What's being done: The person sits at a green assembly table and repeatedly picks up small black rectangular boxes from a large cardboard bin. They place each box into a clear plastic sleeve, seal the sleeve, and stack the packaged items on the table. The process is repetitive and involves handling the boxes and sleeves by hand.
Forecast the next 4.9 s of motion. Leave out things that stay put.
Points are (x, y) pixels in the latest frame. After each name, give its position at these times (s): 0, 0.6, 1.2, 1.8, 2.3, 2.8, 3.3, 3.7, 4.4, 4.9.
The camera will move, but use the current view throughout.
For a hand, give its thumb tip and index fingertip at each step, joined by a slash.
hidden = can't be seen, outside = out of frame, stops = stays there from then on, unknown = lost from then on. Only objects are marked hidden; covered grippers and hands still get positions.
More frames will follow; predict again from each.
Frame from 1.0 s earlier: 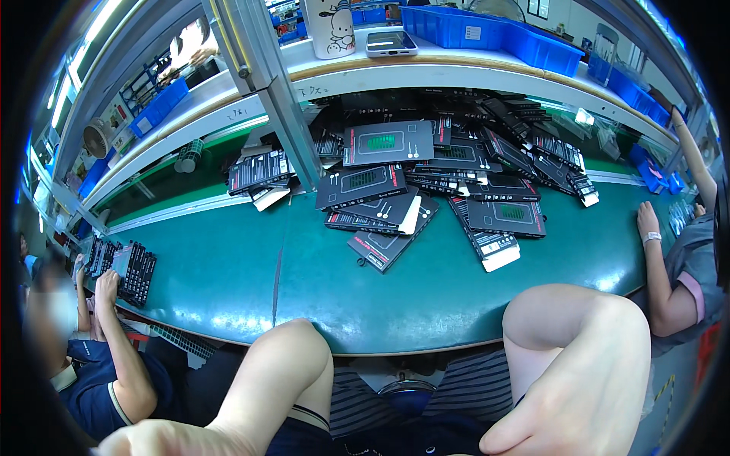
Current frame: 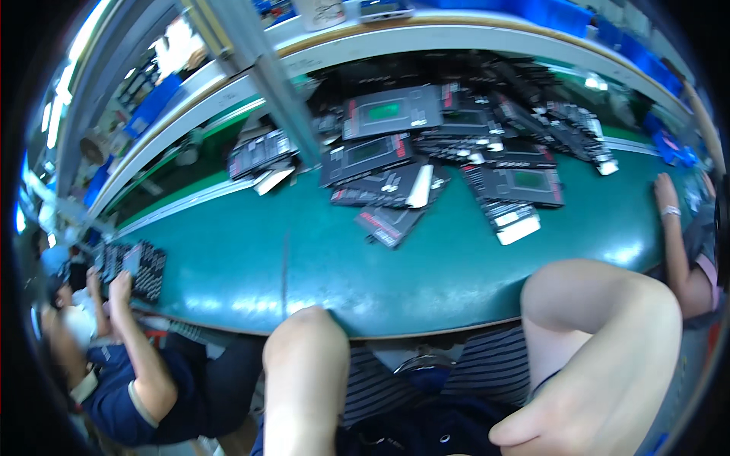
right hand: (585, 444)/(551, 443) outside outside outside outside outside outside (313, 305)/(279, 303) (330, 298)/(305, 299) (328, 294)/(309, 294)

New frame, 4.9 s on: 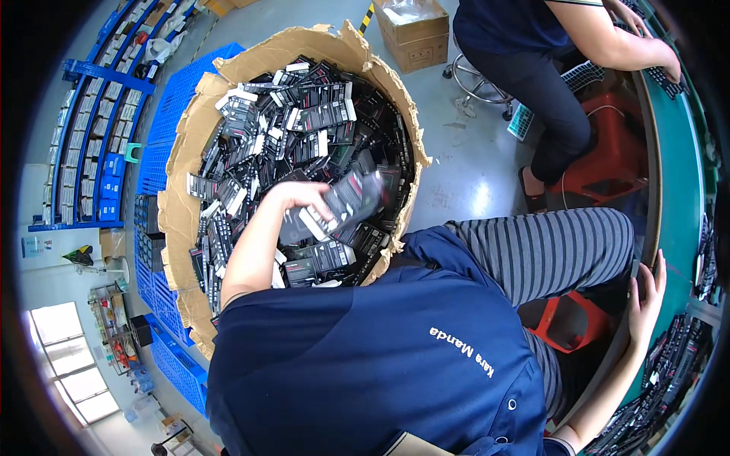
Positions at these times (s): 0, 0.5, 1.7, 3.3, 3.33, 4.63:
bunch of black boxes: (333, 209) (348, 233) (353, 218) (345, 206) (342, 199) (641, 437)
left hand: (331, 221)/(339, 206) (359, 240)/(354, 185) (369, 229)/(365, 197) (351, 196)/(351, 181) (346, 182)/(347, 172) (638, 413)/(645, 439)
right hand: (639, 281)/(645, 264) (637, 281)/(643, 265) (635, 279)/(641, 266) (635, 278)/(642, 265) (635, 280)/(642, 266) (562, 436)/(573, 433)

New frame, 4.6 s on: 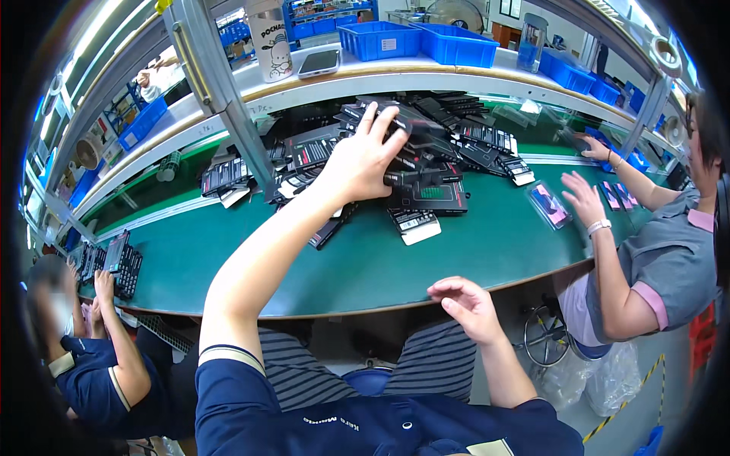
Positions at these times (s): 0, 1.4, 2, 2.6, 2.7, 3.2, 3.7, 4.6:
black battery box: hidden hidden (436, 270) (380, 274) (365, 287) (360, 290) (341, 268) (337, 278)
battery in clear plastic sleeve: (549, 204) (549, 204) (549, 204) (462, 258) (451, 259) hidden hidden hidden
left hand: (384, 184)/(403, 136) (378, 244)/(383, 210) (438, 325)/(444, 282) (354, 292)/(360, 268) (352, 285)/(356, 258) (373, 311)/(362, 259) (373, 289)/(303, 261) (297, 280)/(278, 258)
right hand: (442, 305)/(435, 287) (506, 204)/(508, 176) (514, 225)/(515, 227) (463, 279)/(473, 260) (453, 280)/(465, 261) (399, 307)/(373, 279) (347, 253)/(332, 237) (333, 296)/(349, 289)

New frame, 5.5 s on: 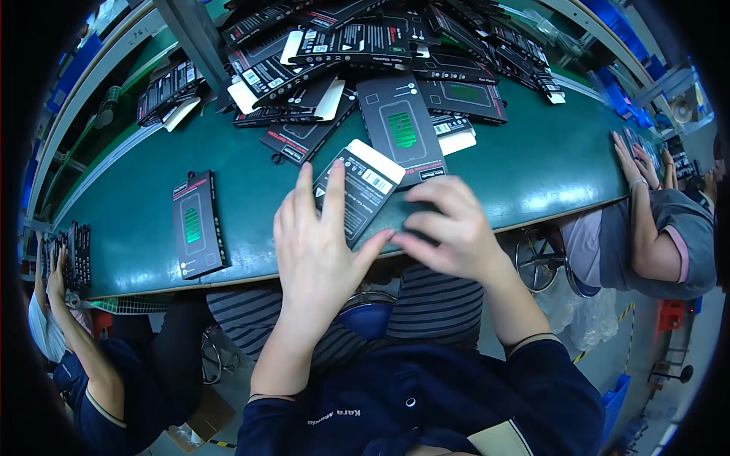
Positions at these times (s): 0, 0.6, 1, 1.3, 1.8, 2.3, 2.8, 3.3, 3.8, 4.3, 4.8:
black battery box: (351, 194) (377, 195) (398, 229) (398, 229) (398, 229) (386, 223) (365, 192) (352, 190) (246, 218) (201, 221) (201, 221)
black battery box: (400, 128) (400, 128) (400, 128) (400, 128) (400, 128) (400, 128) (400, 128) (400, 128) (400, 128) (382, 133) (403, 200)
battery in clear plastic sleeve: hidden hidden (558, 139) (558, 139) (553, 148) (460, 220) hidden hidden hidden hidden hidden
left hand: (373, 227)/(334, 164) (389, 243)/(373, 178) (401, 272)/(401, 203) unknown
right hand: (404, 242)/(414, 226) (454, 188)/(448, 174) (494, 170)/(495, 162) (514, 163)/(522, 148) (549, 164)/(561, 156) (475, 253)/(473, 225) (422, 185)/(386, 161) (404, 173)/(415, 143) (344, 247)/(336, 228) (396, 224)/(392, 187) (569, 153)/(579, 147)

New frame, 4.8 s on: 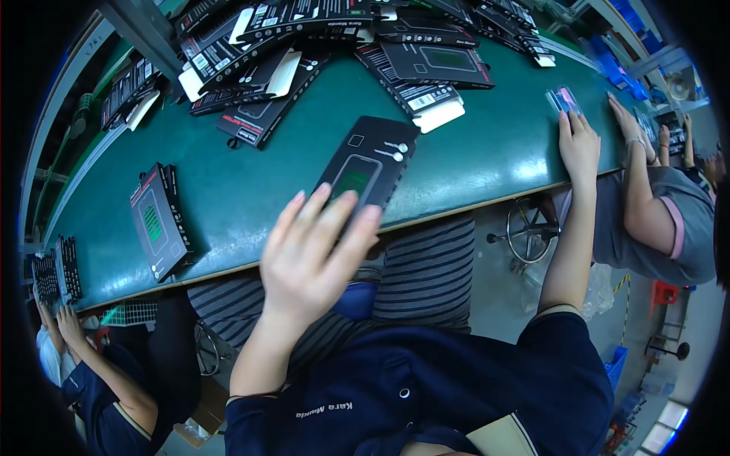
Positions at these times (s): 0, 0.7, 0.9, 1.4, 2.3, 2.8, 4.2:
black battery box: (363, 177) (338, 208) (342, 179) (310, 193) (159, 207) (158, 214) (158, 214)
black battery box: hidden hidden hidden hidden hidden (405, 107) (383, 178)
black battery box: (413, 91) (413, 91) (413, 91) (413, 91) (413, 91) (347, 113) (360, 108)
battery in clear plastic sleeve: (565, 105) (394, 207) hidden hidden hidden hidden hidden
left hand: (360, 236)/(361, 201) (346, 245)/(329, 170) (364, 225)/(317, 125) (293, 180)/(262, 147) (160, 222)/(127, 200) (319, 213)/(294, 143) (385, 227)/(359, 125)
right hand: (561, 118)/(572, 113) (418, 229)/(399, 196) (419, 187)/(406, 120) (368, 175)/(360, 148) (340, 163)/(361, 116) (439, 157)/(420, 137) (449, 199)/(426, 154)

